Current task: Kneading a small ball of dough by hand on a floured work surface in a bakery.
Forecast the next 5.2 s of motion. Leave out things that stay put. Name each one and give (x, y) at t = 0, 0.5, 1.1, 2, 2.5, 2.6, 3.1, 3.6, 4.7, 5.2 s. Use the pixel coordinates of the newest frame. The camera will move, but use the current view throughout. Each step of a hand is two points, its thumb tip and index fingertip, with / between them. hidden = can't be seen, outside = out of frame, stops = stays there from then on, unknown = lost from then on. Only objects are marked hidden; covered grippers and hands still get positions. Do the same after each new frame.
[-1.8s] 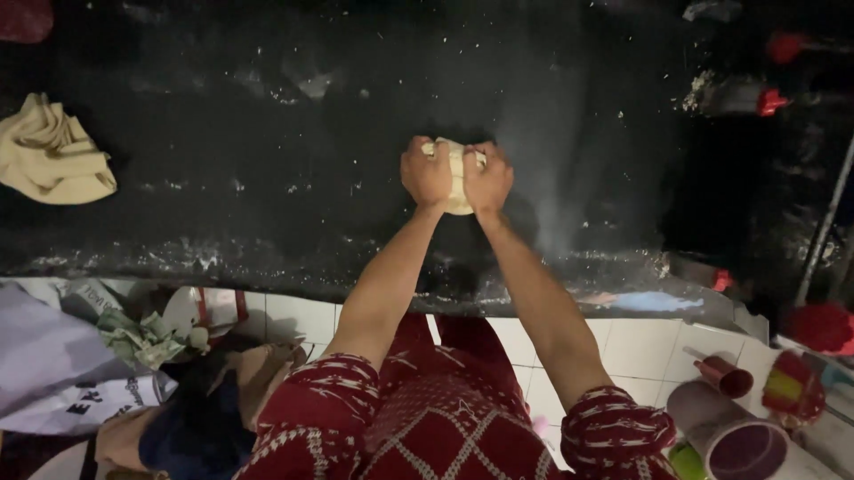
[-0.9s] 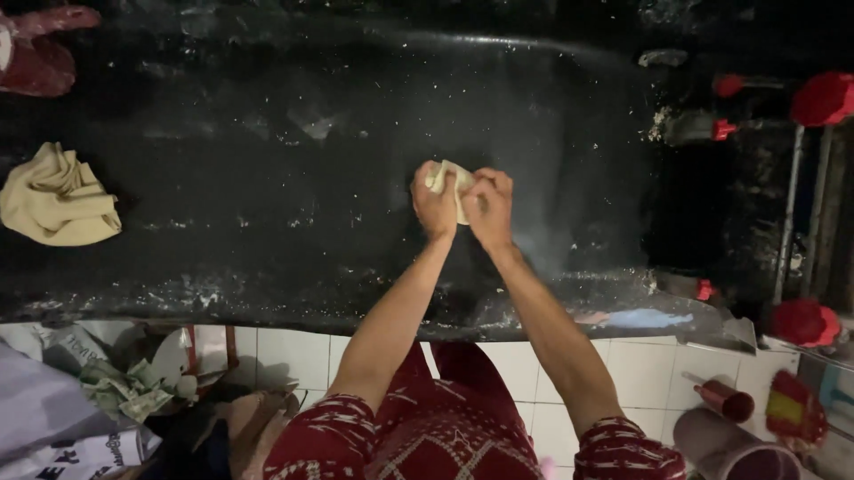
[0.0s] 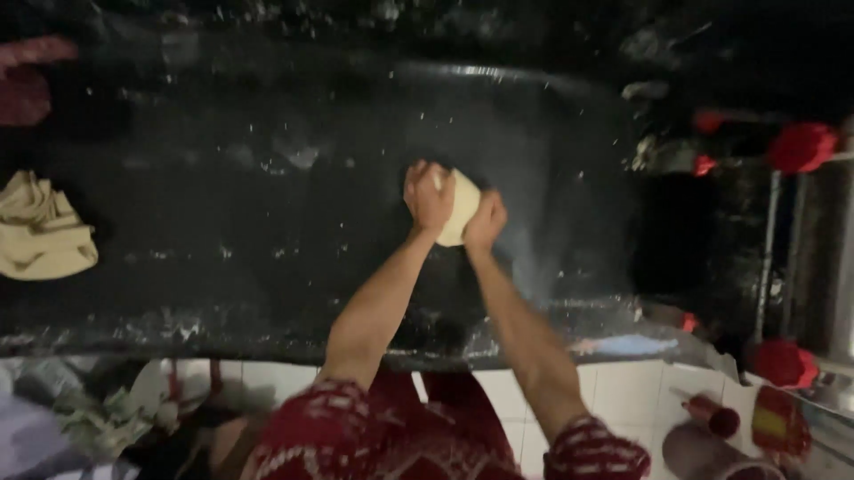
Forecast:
small pale dough ball: (456, 208) (455, 234) (442, 213) (462, 235) (453, 221) (453, 217) (456, 214) (446, 228) (445, 228) (436, 237)
left hand: (451, 172)/(442, 175) (452, 193)/(423, 185) (424, 189)/(426, 189) (446, 212)/(440, 207) (435, 206)/(438, 201) (434, 199)/(438, 197) (451, 193)/(453, 192) (434, 204)/(411, 197) (441, 196)/(433, 194) (430, 216)/(421, 208)
right hand: (488, 198)/(477, 203) (460, 196)/(453, 194) (450, 184)/(440, 185) (473, 222)/(481, 205) (465, 199)/(459, 189) (467, 191)/(459, 185) (482, 205)/(477, 198) (460, 206)/(464, 197) (462, 217)/(465, 219) (446, 214)/(444, 205)

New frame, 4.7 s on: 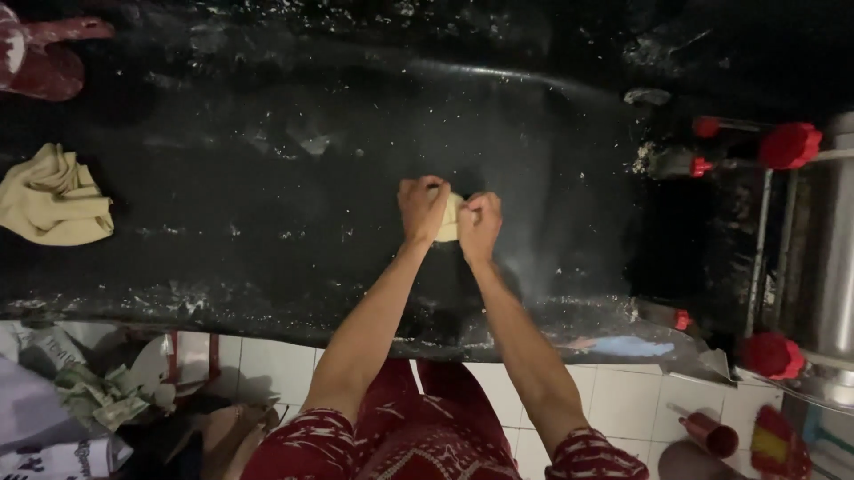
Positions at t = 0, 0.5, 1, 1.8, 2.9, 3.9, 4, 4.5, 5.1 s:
small pale dough ball: (448, 217) (439, 227) (442, 207) (448, 212) (451, 240) (458, 220) (453, 230) (442, 248) (436, 252)
left hand: (446, 185)/(439, 185) (435, 208)/(426, 200) (438, 178)/(429, 179) (445, 194)/(439, 184) (447, 229)/(440, 212) (412, 222)/(425, 217) (401, 223)/(423, 214) (402, 208)/(417, 218) (417, 230)/(417, 217)
right hand: (465, 207)/(469, 209) (450, 204)/(449, 195) (472, 183)/(466, 184) (457, 187)/(455, 186) (461, 221)/(463, 225) (413, 223)/(423, 221) (409, 237)/(421, 237) (400, 264)/(414, 230) (447, 224)/(446, 221)

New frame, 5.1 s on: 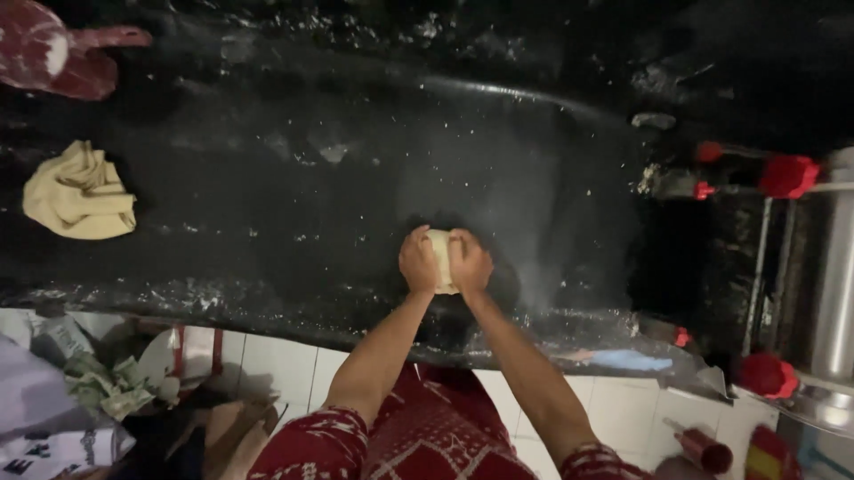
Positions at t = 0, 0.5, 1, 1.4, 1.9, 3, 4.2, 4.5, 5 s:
small pale dough ball: (442, 260) (447, 250) (449, 246) (455, 245) (452, 232) (454, 241) (455, 260) (454, 252) (449, 247)
left hand: (424, 238)/(425, 225) (425, 214)/(427, 222) (442, 206)/(436, 208) (441, 221)/(437, 216) (431, 206)/(436, 204) (449, 222)/(439, 215) (443, 230)/(432, 226) (440, 220)/(437, 222) (432, 205)/(437, 214)
right hand: (454, 234)/(453, 231) (461, 208)/(460, 215) (469, 233)/(468, 231) (464, 214)/(465, 214) (469, 194)/(468, 201) (463, 217)/(466, 216) (464, 240)/(466, 232) (462, 224)/(462, 218) (454, 206)/(463, 218)

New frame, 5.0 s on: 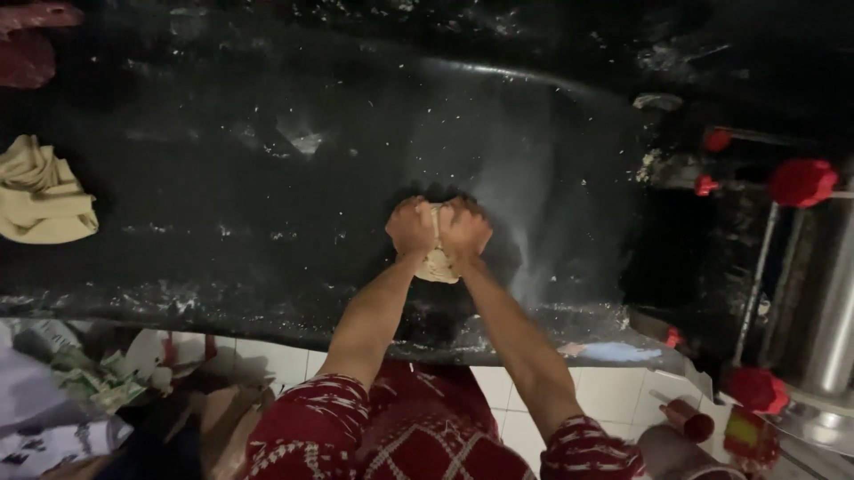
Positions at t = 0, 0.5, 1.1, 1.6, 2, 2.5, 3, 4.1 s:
small pale dough ball: (438, 245) (415, 267) (411, 276) (411, 268) (434, 233) (439, 218) (442, 200) (444, 248)
left hand: (419, 202)/(424, 210) (404, 220)/(413, 225) (399, 238)/(399, 238) (390, 231)/(397, 235) (428, 211)/(425, 214) (453, 199)/(437, 175) (431, 168)/(429, 171) (440, 226)/(438, 228)
right hand: (442, 202)/(453, 214) (404, 280)/(417, 259) (429, 256)/(427, 255) (432, 244)/(427, 247) (458, 238)/(453, 219) (457, 205)/(452, 200) (459, 169)/(459, 167) (437, 235)/(454, 229)

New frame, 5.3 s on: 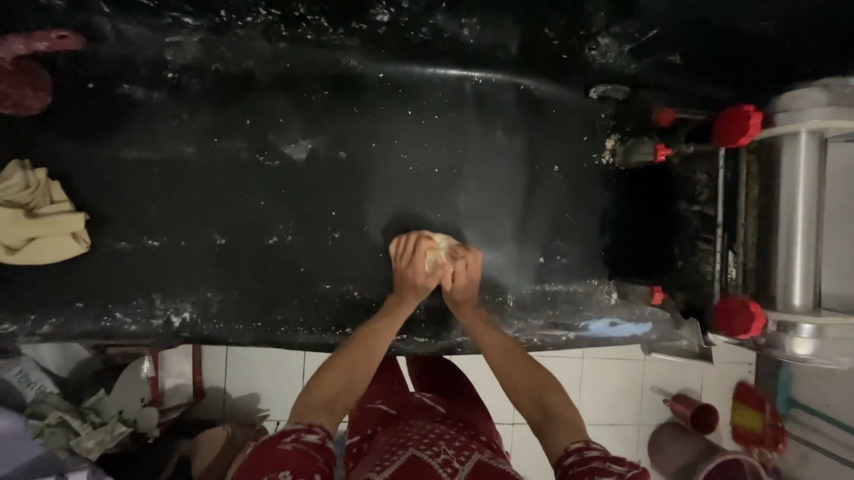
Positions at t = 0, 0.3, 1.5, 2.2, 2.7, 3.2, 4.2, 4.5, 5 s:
small pale dough ball: (430, 256) (425, 256) (424, 249) (429, 243) (429, 254) (431, 271) (434, 209) (438, 208) (444, 213)
left hand: (445, 257)/(436, 249) (420, 240)/(405, 225) (413, 229)/(405, 222) (423, 217)/(420, 199) (421, 213)/(421, 226) (421, 244)/(413, 225) (430, 188)/(419, 183) (417, 167)/(413, 176) (451, 171)/(437, 169)
right hand: (447, 261)/(447, 257) (433, 250)/(435, 256) (424, 233)/(429, 225) (428, 221)/(431, 214) (432, 209)/(435, 215) (429, 293)/(433, 252) (434, 184)/(435, 186) (430, 169)/(437, 174) (429, 225)/(462, 193)

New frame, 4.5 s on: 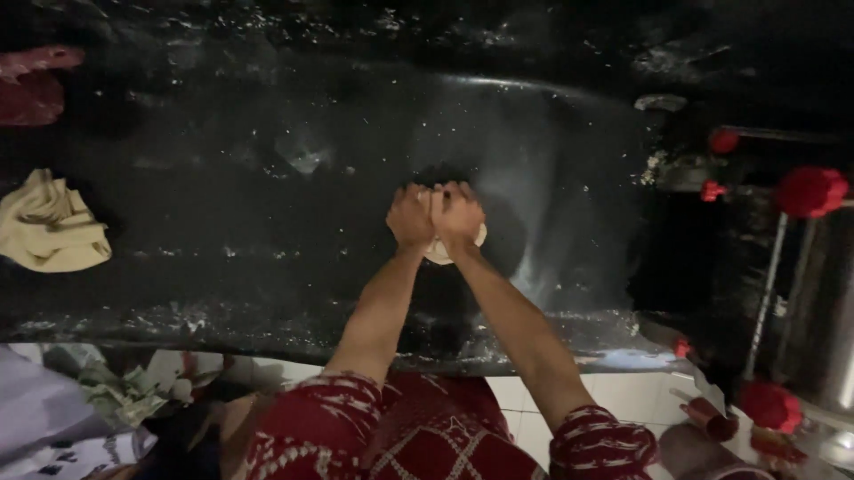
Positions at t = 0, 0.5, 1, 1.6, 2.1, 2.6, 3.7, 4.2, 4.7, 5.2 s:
small pale dough ball: (444, 232) (447, 247) (451, 259) (439, 234) (431, 251) (434, 276) (430, 256) (441, 262) (437, 267) (436, 244)
left hand: (423, 188)/(420, 194) (457, 202)/(442, 198) (458, 231)/(469, 215) (434, 194)/(430, 203) (440, 210)/(436, 213) (413, 214)/(428, 235) (410, 222)/(418, 232) (435, 225)/(445, 230) (410, 249)/(418, 247) (404, 222)/(416, 230)
right hand: (437, 191)/(446, 194) (429, 264)/(469, 225) (437, 276)/(461, 240) (431, 238)/(450, 200) (425, 258)/(451, 237) (445, 297)/(446, 283) (437, 222)/(435, 230) (462, 256)/(459, 258) (454, 228)/(456, 236) (463, 206)/(458, 216)

